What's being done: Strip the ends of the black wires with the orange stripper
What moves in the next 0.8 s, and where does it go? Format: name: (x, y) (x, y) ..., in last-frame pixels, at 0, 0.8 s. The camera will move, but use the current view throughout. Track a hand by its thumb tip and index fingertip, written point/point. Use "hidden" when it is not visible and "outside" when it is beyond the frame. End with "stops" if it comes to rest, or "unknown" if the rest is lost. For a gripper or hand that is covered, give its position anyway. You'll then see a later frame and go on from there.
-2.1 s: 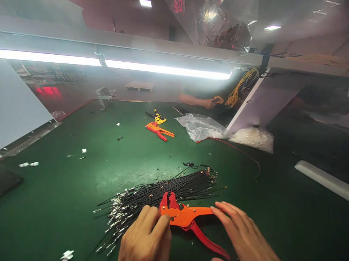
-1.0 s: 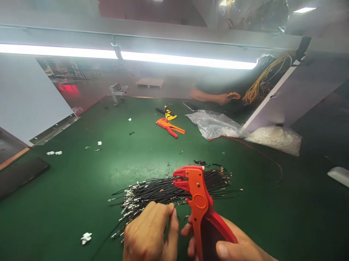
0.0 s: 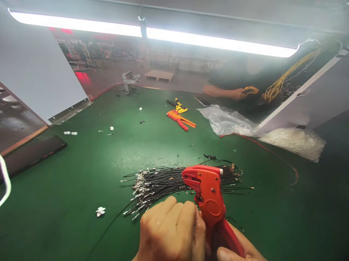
left hand: (187, 210)/(195, 225) (189, 211)/(192, 235)
right hand: (226, 259)/(188, 222) (223, 249)/(200, 242)

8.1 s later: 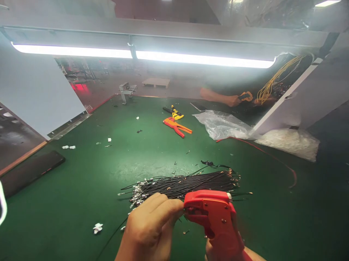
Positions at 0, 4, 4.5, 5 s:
orange and red wire stripper: (225, 233) (200, 208) stops

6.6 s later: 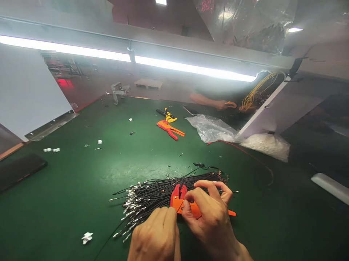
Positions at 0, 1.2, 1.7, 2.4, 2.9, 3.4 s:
single thin black wire: (178, 210) hidden hidden (170, 204) (163, 199) (163, 192)
right hand: (190, 196)/(188, 205) (196, 183)/(198, 174) (191, 204)/(182, 208) (190, 213)/(184, 217) (198, 213)/(200, 191) (213, 230)/(207, 201)

